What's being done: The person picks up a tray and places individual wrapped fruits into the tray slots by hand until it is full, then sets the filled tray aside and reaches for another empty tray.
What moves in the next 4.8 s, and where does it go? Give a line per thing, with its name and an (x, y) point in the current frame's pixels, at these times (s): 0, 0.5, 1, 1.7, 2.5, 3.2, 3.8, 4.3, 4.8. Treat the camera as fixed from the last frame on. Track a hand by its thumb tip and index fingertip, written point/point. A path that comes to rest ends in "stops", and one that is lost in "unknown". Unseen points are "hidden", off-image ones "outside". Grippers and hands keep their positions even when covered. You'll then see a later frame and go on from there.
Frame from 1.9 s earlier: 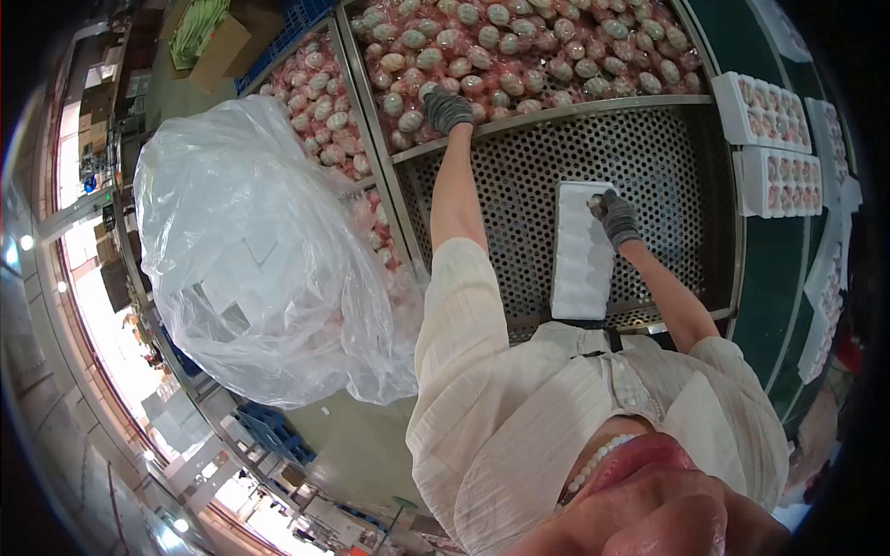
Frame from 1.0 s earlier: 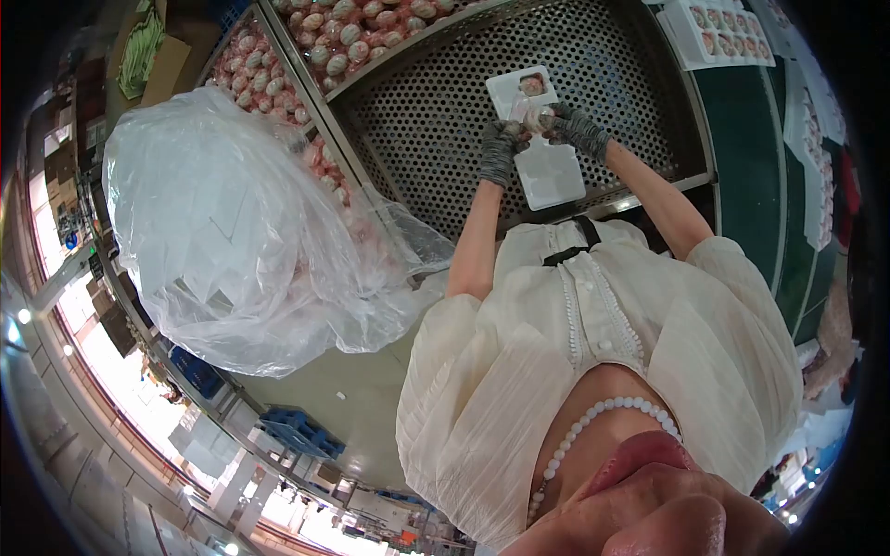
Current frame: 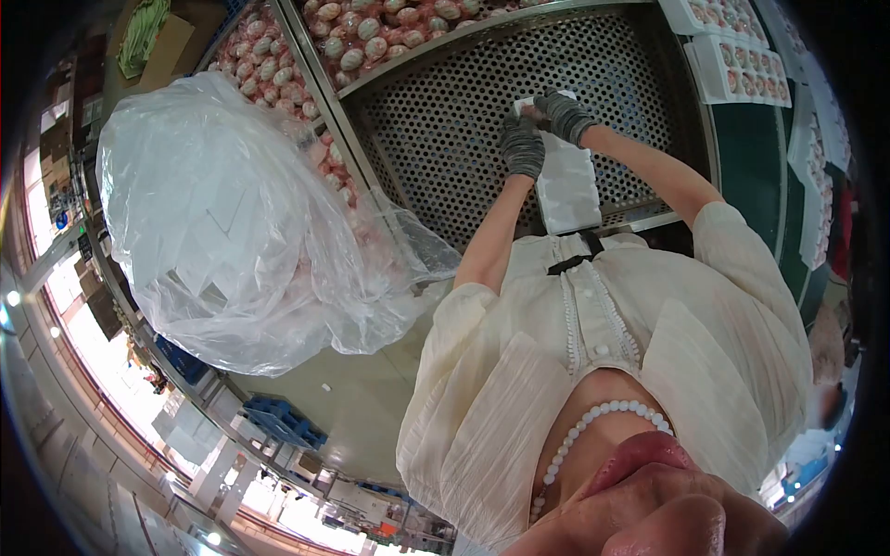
wrapped oval fruit: hidden hidden hidden hidden (403, 16) (560, 141) (582, 139) (579, 145) (571, 141)
left hand: (529, 129)/(524, 114) (525, 128)/(520, 117) (529, 135)/(526, 118) (533, 140)/(533, 130) (411, 26)/(405, 16) (531, 141)/(531, 138) (561, 132)/(561, 131) (565, 152)/(559, 145) (570, 160)/(566, 148)
right hand: (536, 118)/(543, 113) (530, 117)/(539, 114) (537, 126)/(542, 118) (539, 124)/(542, 120) (541, 128)/(540, 121) (555, 157)/(559, 122) (586, 147)/(595, 125) (580, 149)/(581, 135) (572, 143)/(573, 132)

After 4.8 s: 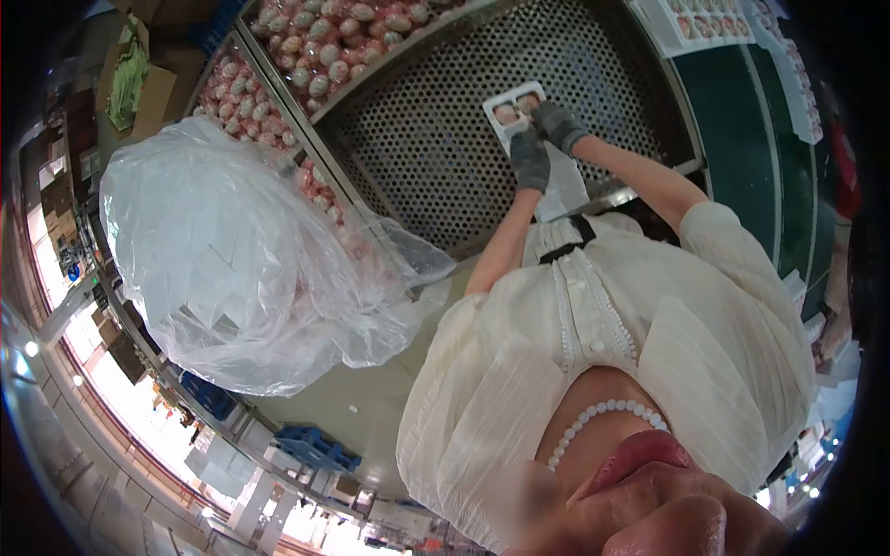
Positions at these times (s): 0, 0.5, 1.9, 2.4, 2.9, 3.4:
wrapped oval fruit: hidden hidden (492, 72) (530, 136) (522, 126) (522, 124)
left hand: (537, 142)/(531, 131) (536, 136)/(532, 127) (484, 88)/(495, 82) (516, 126)/(518, 123) (513, 129)/(509, 126) (530, 138)/(523, 128)
right hand: (538, 125)/(538, 115) (545, 128)/(546, 123) (497, 94)/(494, 82) (534, 157)/(528, 128) (522, 130)/(525, 117) (533, 125)/(531, 121)

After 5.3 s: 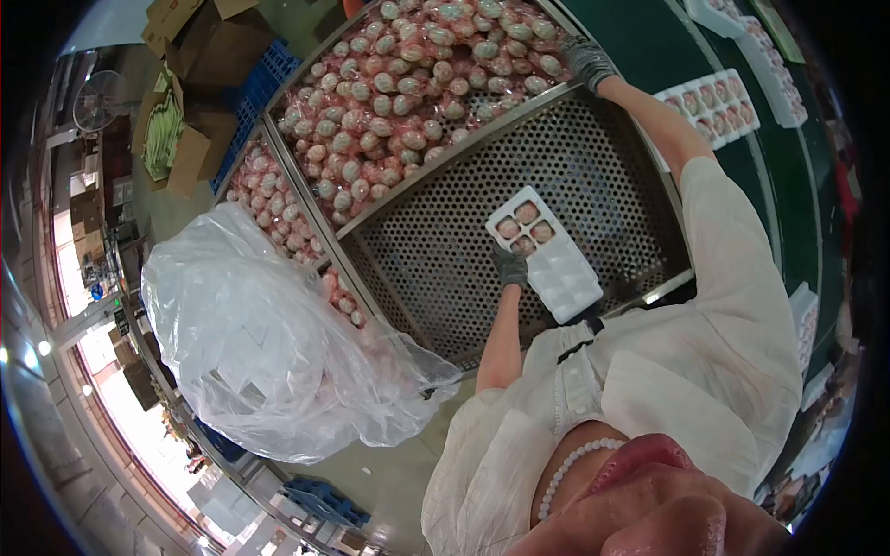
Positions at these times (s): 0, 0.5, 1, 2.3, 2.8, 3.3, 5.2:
wrapped oval fruit: hidden (551, 28) (555, 236) (561, 255) stops
left hand: (516, 247)/(492, 242) (519, 252)/(493, 240) (539, 226)/(533, 213) (550, 262)/(550, 244) (549, 268)/(548, 249) (550, 265)/(549, 250) (519, 249)/(530, 241)
right hand: (569, 54)/(562, 40) (554, 30)/(549, 20) (553, 206)/(548, 199) (560, 260)/(562, 248) (553, 253)/(556, 247) (560, 252)/(561, 250) (555, 185)/(542, 187)

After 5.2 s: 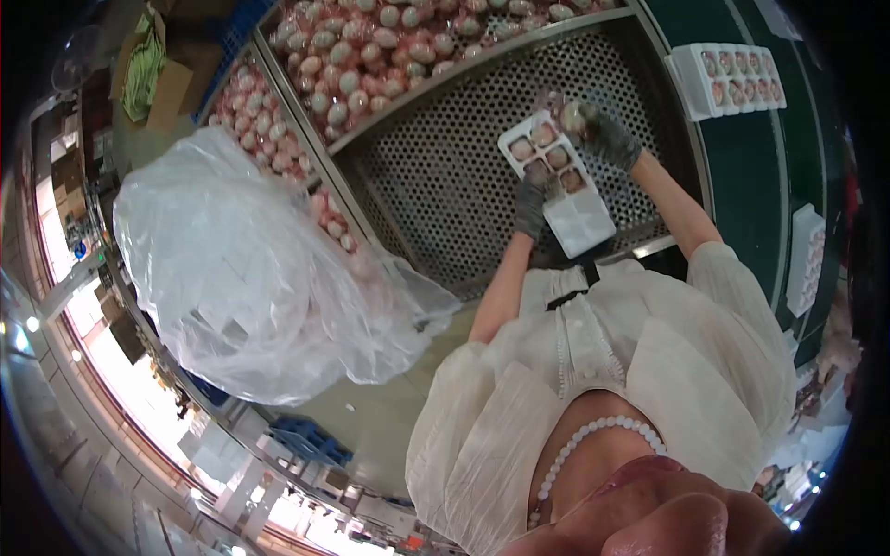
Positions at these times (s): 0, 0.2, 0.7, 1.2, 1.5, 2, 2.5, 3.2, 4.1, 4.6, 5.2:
wrapped oval fruit: (573, 118) (565, 196) (548, 194) stops
wrapped oval fruit: hidden hidden hidden hidden hidden hidden (504, 25) (581, 156) (590, 210) (583, 208) (584, 204)
left hand: (534, 173)/(545, 167) (542, 186)/(546, 184) (537, 207)/(534, 200) (546, 208)/(540, 194) (549, 208)/(545, 195) (547, 199)/(535, 189) (549, 191)/(515, 171) (553, 172)/(546, 162) (579, 214)/(574, 204) (579, 217)/(576, 207) (576, 222)/(579, 210)
right hand: (585, 107)/(569, 107) (570, 190)/(559, 187) (552, 205)/(551, 188) (552, 193)/(554, 189) (562, 198)/(559, 195) (555, 172)/(560, 166) (503, 28)/(498, 20) (576, 166)/(582, 134) (592, 221)/(601, 208) (580, 208)/(588, 195) (587, 206)/(587, 200)

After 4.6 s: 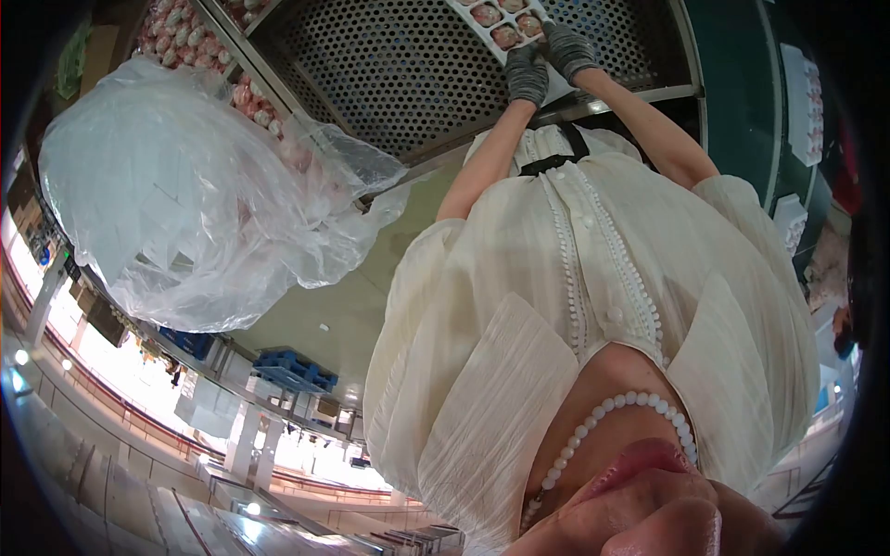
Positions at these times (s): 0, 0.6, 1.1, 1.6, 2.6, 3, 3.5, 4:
wrapped oval fruit: hidden hidden hidden hidden outside (534, 63) (524, 57) (520, 58)
left hand: (540, 57)/(536, 47) (537, 65)/(540, 53) (541, 58)/(535, 50) (534, 36)/(530, 37) (491, 6)/(507, 4) (512, 66)/(509, 65) (510, 72)/(510, 69) (512, 66)/(504, 63)
right hand: (539, 45)/(549, 32) (549, 51)/(549, 46) outside unknown

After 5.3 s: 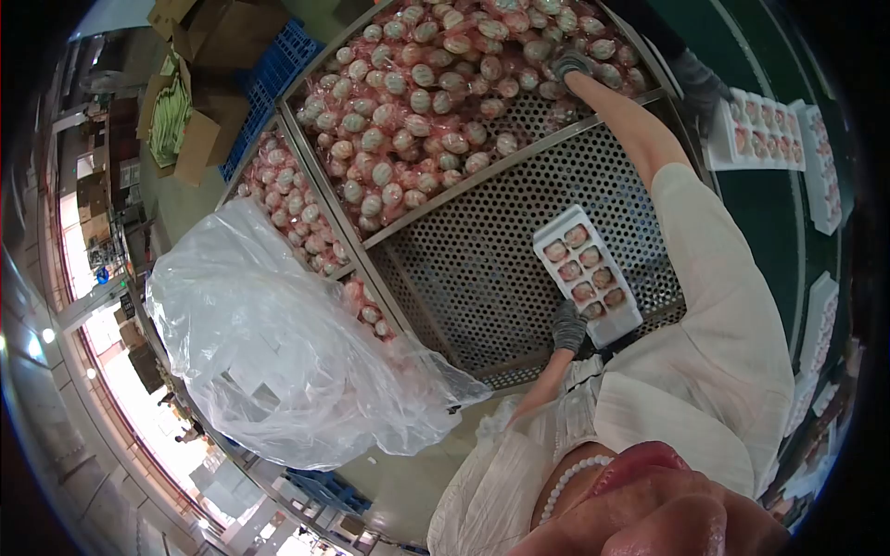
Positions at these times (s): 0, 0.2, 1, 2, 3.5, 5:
white foam tray: (587, 278) (587, 278) (591, 302) (597, 300) (586, 292) (593, 321)
wrapped oval fruit: (559, 61) (564, 61) (601, 321) (631, 345) (619, 336) (618, 350)
left hand: (586, 313)/(570, 301) (587, 313)/(570, 303) (595, 315)/(594, 301) (617, 334)/(615, 323) (614, 337)/(614, 328) (560, 284)/(548, 267)
right hand: (550, 58)/(564, 65) (555, 66)/(557, 72) (615, 311)/(617, 301) (625, 335)/(637, 316) (625, 326)/(623, 323) (574, 266)/(570, 258)

